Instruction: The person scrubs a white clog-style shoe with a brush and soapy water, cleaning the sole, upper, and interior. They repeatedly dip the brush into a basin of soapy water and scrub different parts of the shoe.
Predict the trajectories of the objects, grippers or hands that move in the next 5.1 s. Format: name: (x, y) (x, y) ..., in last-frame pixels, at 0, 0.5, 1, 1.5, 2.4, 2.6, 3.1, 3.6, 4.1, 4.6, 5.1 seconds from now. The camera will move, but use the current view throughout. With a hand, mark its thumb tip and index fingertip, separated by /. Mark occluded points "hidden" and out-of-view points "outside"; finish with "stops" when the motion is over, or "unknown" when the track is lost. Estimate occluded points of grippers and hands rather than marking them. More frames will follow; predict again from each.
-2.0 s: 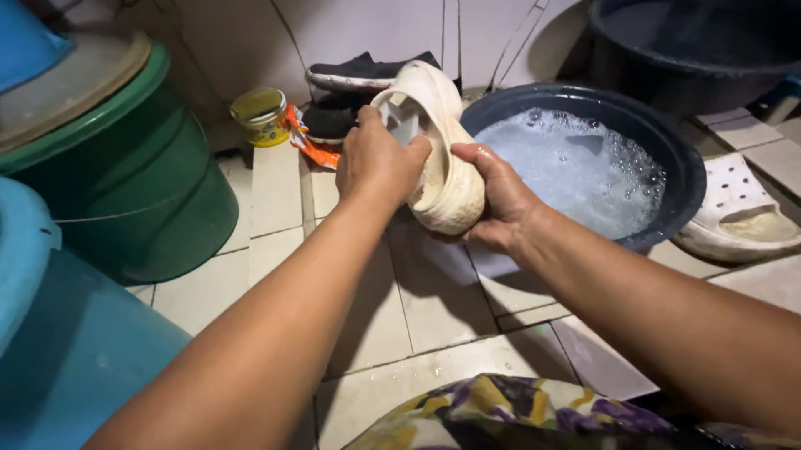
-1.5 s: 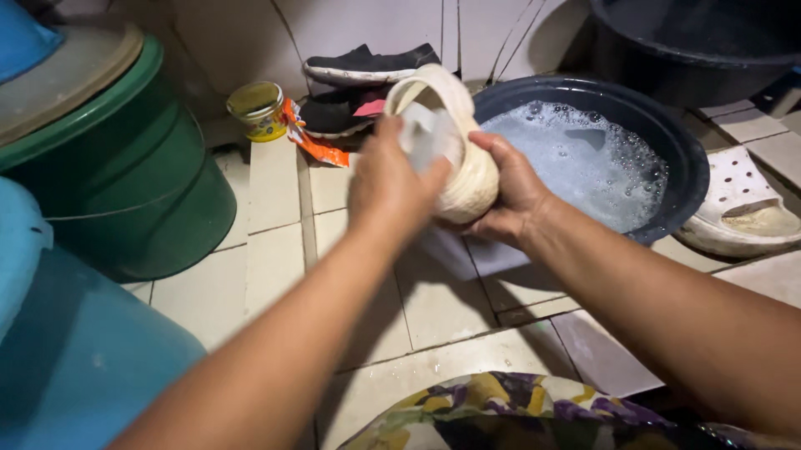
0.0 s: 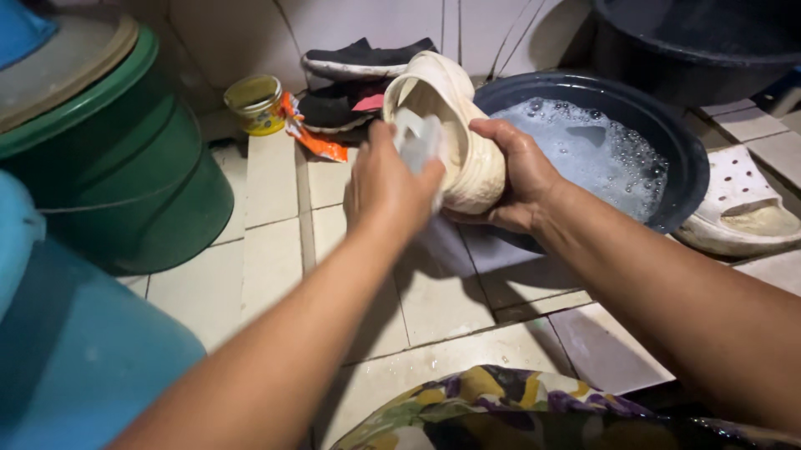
white clog-style shoe with charm: (451, 135) (441, 146) (421, 158) (407, 226) (414, 247) (415, 240) (433, 231) (433, 231) (431, 225) (409, 220) (400, 228)
white scrub brush: (421, 148) (405, 136) (383, 155) (326, 217) (353, 219) (355, 224) (373, 198) (376, 188) (363, 202) (363, 189) (321, 188)
left hand: (436, 164)/(387, 133) (421, 144)/(373, 117) (405, 169)/(363, 135) (335, 243)/(302, 198) (361, 229)/(318, 197) (371, 227)/(329, 212) (383, 182)/(369, 199) (384, 172)/(372, 178) (387, 214)/(343, 198) (386, 198)/(341, 177) (330, 176)/(328, 181)
right hand: (472, 122)/(436, 138) (462, 130)/(426, 151) (444, 150)/(423, 167) (425, 235)/(424, 227) (423, 280)/(460, 224) (427, 272)/(449, 204) (527, 196)/(518, 207) (448, 251)/(441, 224) (463, 275)/(443, 222) (425, 264)/(428, 198) (394, 251)/(429, 158)

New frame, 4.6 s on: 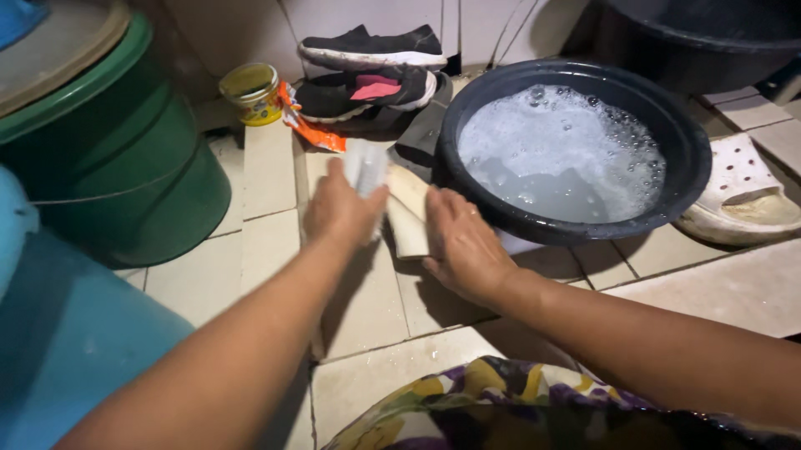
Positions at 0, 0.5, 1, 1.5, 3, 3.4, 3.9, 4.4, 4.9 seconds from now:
white clog-style shoe with charm: (413, 215) (404, 223) (421, 219) (397, 217) (441, 212) (435, 208) (441, 199) (445, 199) (434, 192)
white scrub brush: (365, 181) (322, 180) (362, 142) (346, 137) (422, 95) (430, 105) (388, 135) (382, 158) (377, 128)
left hand: (389, 190)/(343, 168) (331, 167)/(330, 172) (387, 144)/(347, 138) (342, 119)/(360, 120) (452, 62)/(404, 88) (472, 61)/(405, 81) (410, 86)/(389, 103) (422, 71)/(405, 92) (365, 60)/(356, 105)
right hand: (428, 258)/(432, 191) (397, 245)/(434, 150) (405, 185)/(443, 148) (417, 197)/(432, 90) (422, 175)/(427, 146) (415, 164)/(417, 133) (424, 167)/(433, 144) (428, 169)/(436, 145) (401, 149)/(420, 100)

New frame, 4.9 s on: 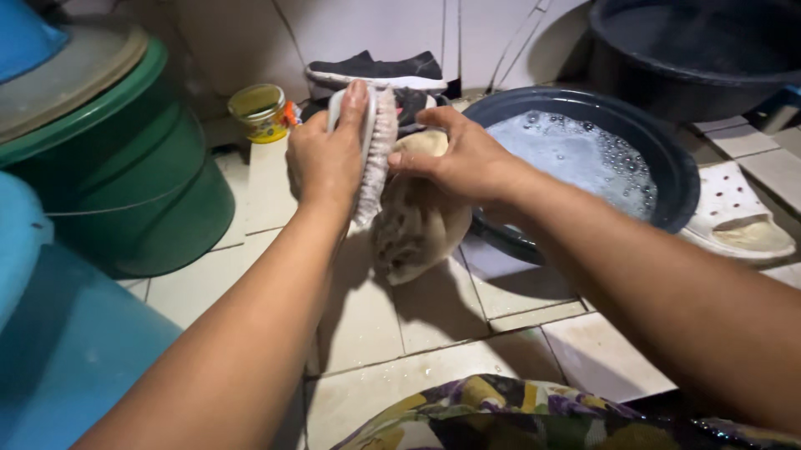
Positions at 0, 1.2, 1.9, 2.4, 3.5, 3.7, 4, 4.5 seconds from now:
white clog-style shoe with charm: (422, 210) (414, 238) (401, 226) (426, 195) (437, 220) stops
white scrub brush: (370, 150) (427, 119) (335, 128) (384, 115) (460, 124) (378, 196) (427, 133) (435, 131)
left hand: (359, 89)/(351, 129) (449, 100)/(386, 95) (382, 105)/(337, 109) (406, 72)/(365, 95) (449, 99)/(419, 116) (393, 132)/(374, 163) (420, 101)/(403, 128) (439, 98)/(414, 115)
right hand: (392, 170)/(411, 124) (400, 203)/(404, 158) (383, 196)/(395, 163) (433, 165)/(450, 144) (472, 207)/(470, 163) (476, 210)/(475, 168) (474, 210)/(475, 167) (466, 197)/(472, 157)

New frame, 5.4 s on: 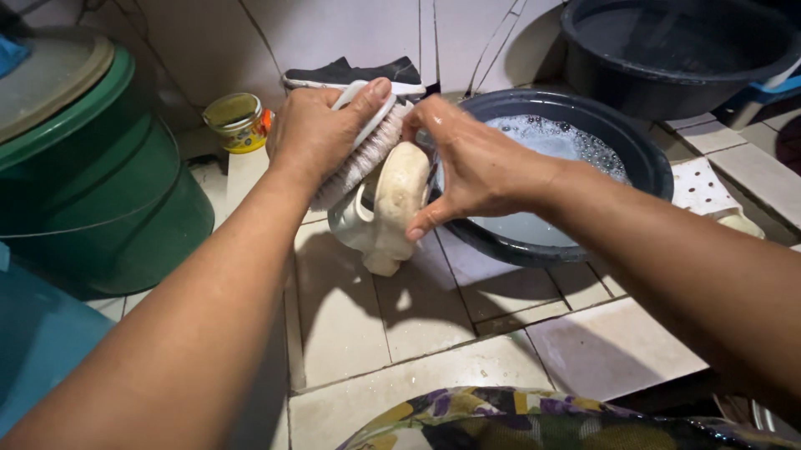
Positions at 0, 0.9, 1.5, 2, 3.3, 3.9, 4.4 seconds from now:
white clog-style shoe with charm: (390, 207) (403, 201) (393, 184) (393, 246) (400, 225) (392, 227) (397, 183)
white scrub brush: (359, 140) (397, 110) (353, 151) (346, 237) (385, 206) (342, 232) (358, 186)
left hand: (382, 89)/(361, 122) (422, 82)/(372, 89) (371, 103)/(338, 130) (363, 202)/(333, 224) (401, 177)/(371, 197) (365, 197)/(332, 214) (378, 161)/(342, 163)
right hand: (412, 242)/(402, 128) (400, 191)/(407, 157) (426, 138)/(433, 150) (433, 231)/(434, 198) (443, 178)/(422, 181) (446, 179)/(419, 191) (442, 166)/(424, 151)

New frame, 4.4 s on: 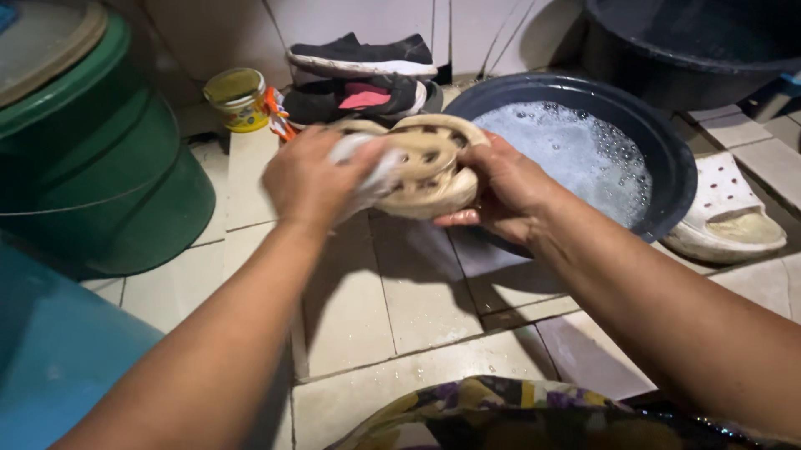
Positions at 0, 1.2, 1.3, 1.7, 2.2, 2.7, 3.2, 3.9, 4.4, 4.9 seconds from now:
white clog-style shoe with charm: (411, 167) (403, 184) (410, 192) (436, 226) (453, 231) (457, 227) (455, 220) (445, 177) (435, 183) (414, 232)
white scrub brush: (369, 169) (358, 193) (349, 191) (362, 202) (347, 178) (382, 158) (405, 173) (351, 134) (382, 161) (362, 231)
left hand: (391, 143)/(353, 144) (389, 164)/(353, 167) (368, 165)/(334, 180) (375, 172)/(339, 192) (384, 148)/(348, 163) (406, 140)/(363, 147) (423, 158)/(381, 169) (369, 102)/(332, 133) (402, 143)/(360, 132) (376, 187)/(348, 202)
right hand: (459, 151)/(439, 134) (457, 177)/(441, 152) (460, 184)/(441, 158) (493, 228)/(470, 182) (523, 258)/(491, 207) (523, 249)/(493, 196) (520, 235)/(489, 216) (512, 201)/(474, 175) (480, 202)/(457, 174) (483, 177)/(473, 197)

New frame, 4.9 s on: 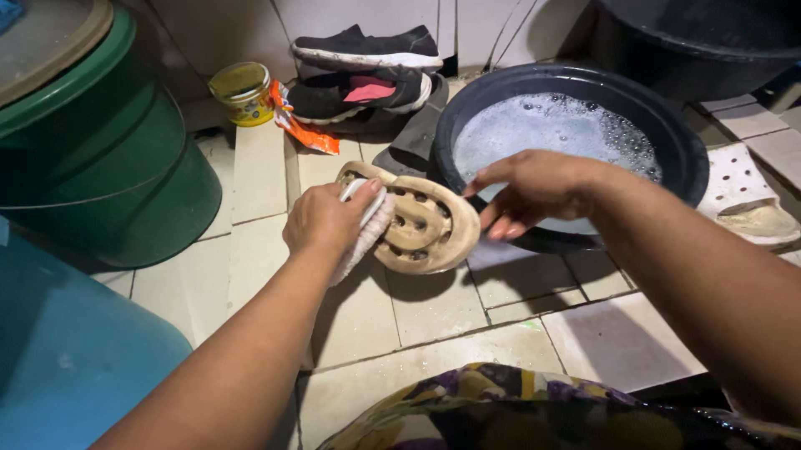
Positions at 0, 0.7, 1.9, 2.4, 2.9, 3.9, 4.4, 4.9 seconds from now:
white clog-style shoe with charm: (411, 217) (411, 217) (420, 223) (421, 230) (412, 225) (416, 234) (418, 233) (415, 227)
white scrub brush: (365, 228) (390, 225) (393, 199) (398, 197) (367, 177) (408, 209) (373, 210) (352, 222)
left hand: (379, 183)/(352, 199) (400, 195)/(395, 197) (418, 189)/(382, 175) (420, 186)/(383, 173) (403, 160)/(367, 148) (412, 198)/(381, 179) (399, 196)/(371, 187) (326, 180)/(358, 202)
right hand: (487, 173)/(477, 193) (439, 198)/(431, 200) (449, 257)/(443, 245) (437, 252)/(442, 248) (431, 272)/(450, 250) (448, 285)/(467, 249) (450, 289)/(469, 255) (447, 247)/(455, 242)

